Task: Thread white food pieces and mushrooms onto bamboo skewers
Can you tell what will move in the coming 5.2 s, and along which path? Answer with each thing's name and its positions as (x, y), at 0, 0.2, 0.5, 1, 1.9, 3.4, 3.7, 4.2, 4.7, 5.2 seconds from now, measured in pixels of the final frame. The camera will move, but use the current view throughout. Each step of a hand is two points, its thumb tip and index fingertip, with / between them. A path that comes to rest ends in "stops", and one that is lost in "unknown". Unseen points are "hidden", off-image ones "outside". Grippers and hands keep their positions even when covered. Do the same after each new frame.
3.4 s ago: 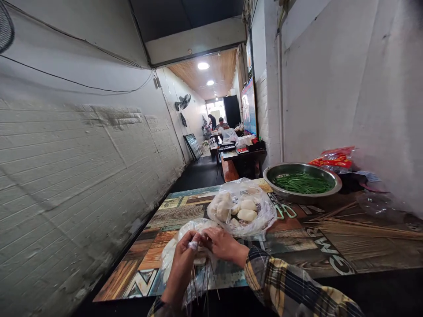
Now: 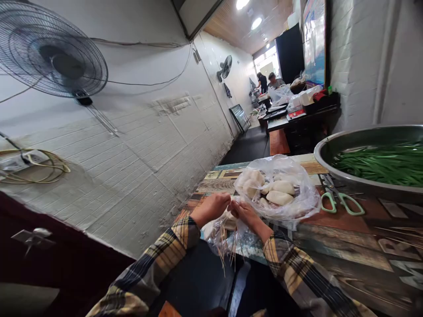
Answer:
plastic bag of finished skewers: (225, 233) (225, 231) (226, 235) (227, 233) (232, 225) (227, 223) (231, 228) (228, 231) stops
left hand: (231, 203)/(229, 210) (231, 210)/(230, 210) (229, 211)/(232, 206) unknown
right hand: (232, 200)/(233, 214) (231, 201)/(233, 214) (229, 208)/(228, 212) (234, 203)/(233, 206) (242, 218)/(249, 228) (230, 211)/(236, 224) (231, 207)/(231, 209) (231, 208)/(231, 214) (231, 207)/(230, 212) (238, 209)/(233, 210)

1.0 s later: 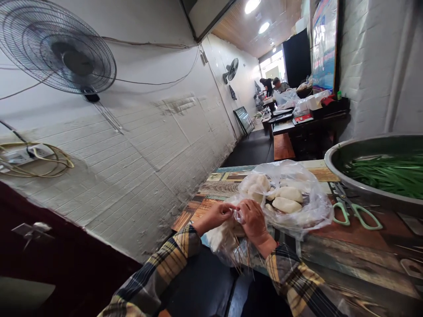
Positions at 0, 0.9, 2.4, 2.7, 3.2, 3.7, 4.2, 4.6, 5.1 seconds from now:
plastic bag of finished skewers: (228, 239) (234, 231) (229, 229) (233, 234) (229, 236) (226, 232) (228, 235) stops
right hand: (239, 209)/(237, 212) (247, 225)/(253, 236) (235, 217)/(240, 231) (236, 213)/(235, 214) (236, 213)/(235, 219) (235, 213)/(233, 218) (242, 215)/(237, 215) (242, 210)/(240, 212) (242, 210)/(243, 213)

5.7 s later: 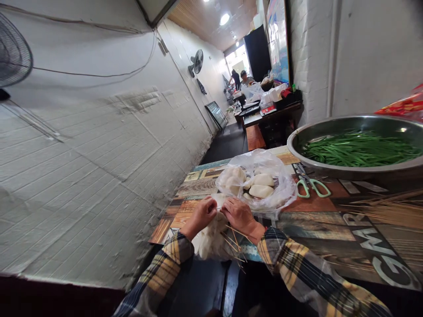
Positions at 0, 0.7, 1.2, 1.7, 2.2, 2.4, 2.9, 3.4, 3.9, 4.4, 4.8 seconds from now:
plastic bag of finished skewers: (215, 234) (216, 226) (197, 207) (195, 191) stops
plastic bag of white food pieces: (257, 182) (257, 182) (255, 180) (249, 180) stops
green-handled scissors: (309, 183) (309, 183) (309, 183) (309, 183) (301, 178) (299, 180) (300, 184) (297, 180) (298, 174) (288, 186) (280, 188)
left hand: (212, 210)/(215, 212) (210, 223)/(215, 209) (197, 203)/(202, 193) (245, 186)/(248, 177) (246, 185)/(248, 177) (240, 182)/(239, 174) (240, 180)/(241, 174) (243, 175)/(243, 172) (248, 181)/(244, 175) stops
right hand: (223, 210)/(224, 212) (229, 208)/(225, 205) (248, 193)/(243, 190) (270, 185)/(265, 183) (302, 184)/(301, 175) (304, 188)/(302, 179) (306, 188)/(301, 181) (304, 184)/(296, 174) (298, 174)/(293, 170) (287, 184)/(281, 177) (275, 191)/(271, 180)

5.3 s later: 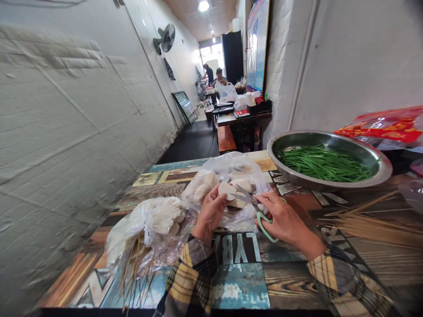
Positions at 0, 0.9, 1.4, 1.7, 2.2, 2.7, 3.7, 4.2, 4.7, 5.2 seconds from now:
green-handled scissors: (259, 211) (259, 211) (253, 205) (248, 204) (245, 200) (244, 200) (246, 199) (251, 197) (250, 197) (253, 194)
white food piece: (227, 191) (234, 195) (229, 195) (223, 193) (223, 194) (224, 195) (218, 198) (224, 195) (222, 191) (220, 190)
left hand: (229, 194)/(228, 182) (236, 197)/(236, 185) (231, 198)/(231, 186) (226, 196)/(227, 189) (226, 196)/(226, 187) (227, 197)/(227, 187) (219, 189)/(222, 190) (220, 191)/(230, 190) (219, 191)/(222, 190) (222, 193)/(219, 189)
right hand: (262, 217)/(253, 197) (259, 213)/(250, 198) (255, 209)/(246, 199) (248, 208)/(240, 194) (246, 207)/(241, 193) (245, 204)/(240, 195) (248, 207)/(243, 194) (249, 202)/(246, 191) (249, 203)/(245, 191) (249, 200)/(248, 188)

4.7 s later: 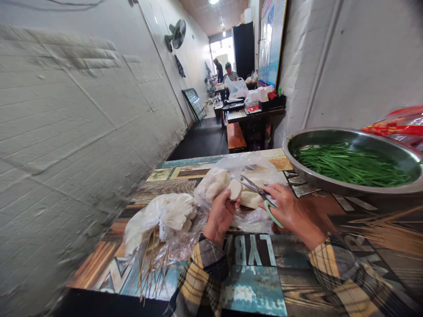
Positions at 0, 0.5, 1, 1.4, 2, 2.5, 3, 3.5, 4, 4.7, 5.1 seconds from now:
plastic bag of white food pieces: (240, 188) (240, 188) (240, 188) (240, 188) (245, 197) (245, 196) (245, 198) (246, 193) (249, 194) (241, 197) (241, 197)
green-handled scissors: (264, 197) (267, 194) (269, 193) (273, 192) (289, 218) (292, 209) (292, 218) (297, 203) (300, 202) (300, 205) (303, 210)
white food piece: (235, 189) (233, 189) (232, 193) (231, 208) (239, 210) (241, 212) (240, 211) (243, 206) (246, 202) (241, 198) (248, 195)
left hand: (232, 189)/(234, 188) (235, 192)/(233, 188) (226, 198)/(234, 194) (228, 210)/(231, 209) (237, 214)/(235, 211) (237, 218)/(238, 214) (245, 210)/(246, 206) (274, 213)/(273, 213) (250, 206)/(245, 195) (238, 201)/(235, 192) (248, 201)/(246, 192)
right hand: (262, 203)/(259, 190) (263, 200)/(261, 187) (266, 199)/(263, 187) (269, 198)/(267, 187) (285, 222)/(279, 211) (282, 214)/(280, 200) (282, 224)/(280, 215) (289, 204)/(288, 193) (298, 205)/(293, 194) (296, 209)/(287, 200) (303, 206)/(296, 198)

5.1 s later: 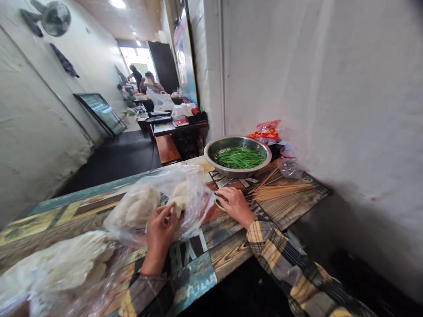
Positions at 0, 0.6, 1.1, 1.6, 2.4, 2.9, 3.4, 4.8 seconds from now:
white food piece: (176, 206) (164, 216) (164, 213) (162, 220) (170, 218) (173, 222) (164, 217) (163, 212)
bamboo skewer: hidden (251, 182) (226, 194) (179, 217) (192, 212) (191, 215) (189, 214) (201, 228)
left hand: (175, 212)/(175, 205) (158, 213)/(160, 208) (162, 215)/(166, 210) (155, 222)/(161, 212) (170, 221)/(169, 210) (174, 224)/(172, 215) (162, 214)/(161, 208) (161, 212)/(165, 210)
right hand: (219, 198)/(215, 194) (249, 196)/(246, 197) (227, 202)/(226, 204) (176, 218)/(170, 219) (193, 209)/(189, 213) (187, 216)/(186, 222) (185, 213)/(184, 218) (182, 213)/(176, 213)

